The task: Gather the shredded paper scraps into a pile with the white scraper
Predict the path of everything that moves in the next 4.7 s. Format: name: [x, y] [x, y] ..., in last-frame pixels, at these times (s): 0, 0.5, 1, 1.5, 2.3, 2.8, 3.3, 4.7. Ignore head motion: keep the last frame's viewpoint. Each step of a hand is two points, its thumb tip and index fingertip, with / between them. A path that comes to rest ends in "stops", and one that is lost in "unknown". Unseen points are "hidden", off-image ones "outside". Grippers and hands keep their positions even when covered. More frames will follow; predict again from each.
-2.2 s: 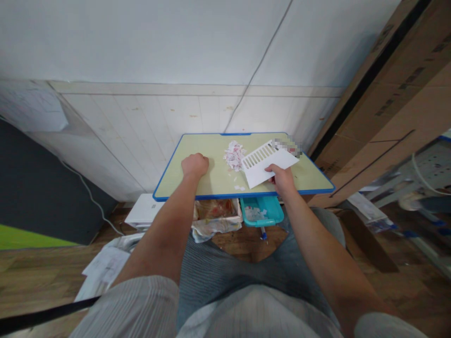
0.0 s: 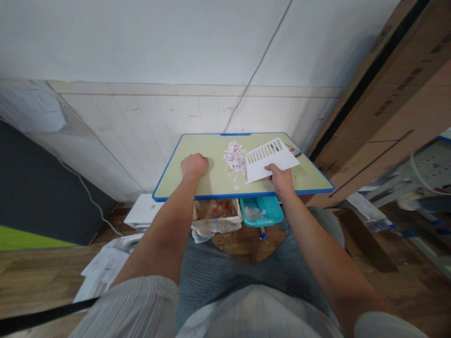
right hand: [265, 167]/[269, 165] [265, 168]/[269, 166] [259, 171]/[263, 169] [265, 168]/[269, 164] [262, 166]/[266, 168] [264, 168]/[268, 166] [264, 167]/[268, 166] [259, 170]/[264, 173]

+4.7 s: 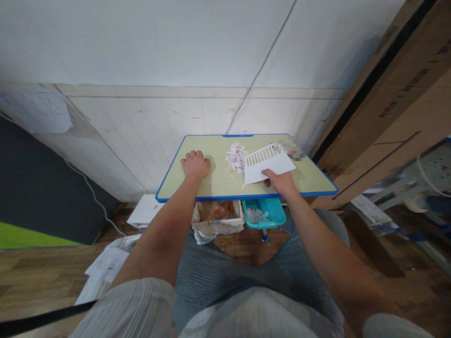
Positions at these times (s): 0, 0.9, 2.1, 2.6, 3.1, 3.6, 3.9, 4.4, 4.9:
white slotted plastic scraper: [268, 162] [270, 166] [273, 167] [272, 166] [271, 167] [275, 164] [263, 154] stops
left hand: [204, 159]/[200, 156] [213, 177]/[208, 167] stops
right hand: [262, 171]/[266, 174] [267, 170]/[270, 170] [275, 172]/[277, 170] [274, 172]/[276, 170] [275, 172]/[277, 170] [274, 170]/[276, 168] [256, 164]/[258, 166] stops

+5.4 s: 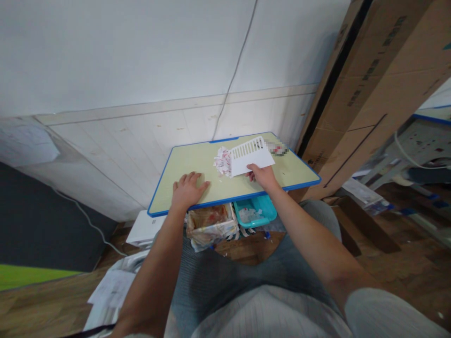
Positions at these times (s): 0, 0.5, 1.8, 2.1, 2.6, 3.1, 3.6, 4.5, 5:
white slotted plastic scraper: [251, 157] [249, 158] [257, 166] [254, 169] [257, 169] [261, 177] [260, 187] [259, 184] [272, 180]
right hand: [247, 167]/[248, 170] [246, 169]/[247, 171] [252, 176]/[254, 180] [249, 179]/[253, 184] [250, 177]/[254, 185] [251, 186]/[254, 197] [248, 194]/[250, 197] [248, 191]/[253, 197] [261, 186]/[266, 188]

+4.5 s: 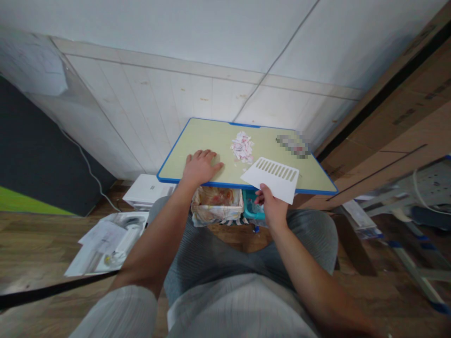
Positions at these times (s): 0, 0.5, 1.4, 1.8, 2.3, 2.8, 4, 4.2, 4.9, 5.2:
white slotted plastic scraper: [273, 178] [287, 178] [266, 180] [268, 180] [270, 178] [268, 175] [276, 156] [275, 153] [277, 151] [272, 143]
left hand: [220, 163]/[217, 155] [220, 163]/[217, 156] [220, 163]/[217, 156] [220, 163]/[218, 156] [219, 164]/[216, 157] [218, 156]/[216, 151] [225, 133]/[227, 130] [224, 133]/[226, 130] [233, 129]/[233, 129] [255, 135]/[252, 137]
right hand: [260, 182]/[262, 189] [275, 181]/[278, 184] [256, 186]/[258, 188] [257, 186]/[259, 188] [260, 184]/[261, 189] [255, 183]/[252, 196] [265, 161]/[262, 171] [259, 161]/[258, 173] [261, 160]/[260, 174] [256, 160]/[260, 162]

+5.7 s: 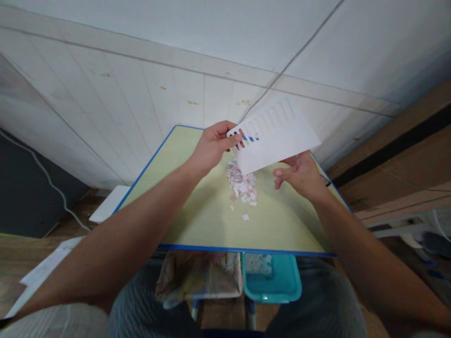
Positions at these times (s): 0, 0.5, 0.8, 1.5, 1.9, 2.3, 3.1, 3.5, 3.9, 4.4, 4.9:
white slotted plastic scraper: [273, 135] [285, 178] [280, 180] [280, 189] [280, 193] [280, 188] [271, 170] [262, 193] [284, 163] [278, 167] [264, 171]
small square white paper scrap: [245, 217] [245, 217] [247, 217] [268, 246] hidden hidden hidden hidden hidden hidden hidden
left hand: [249, 131]/[242, 137] [239, 140]/[235, 152] [232, 148]/[228, 151] [230, 154]/[229, 154] [231, 153]/[229, 154] [230, 152]/[230, 154] [229, 149]/[228, 151] [228, 149]/[228, 150] [227, 149]/[227, 152] [225, 152]/[223, 153] [222, 152]/[220, 154]
right hand: [268, 171]/[275, 149] [259, 196]/[269, 215] [258, 205]/[268, 222] [273, 226]/[281, 236] [274, 229]/[283, 242] [265, 227]/[272, 241] [246, 214]/[259, 232] [238, 235]/[243, 241] [255, 200]/[260, 216] [251, 189]/[259, 205] [244, 193]/[251, 205]

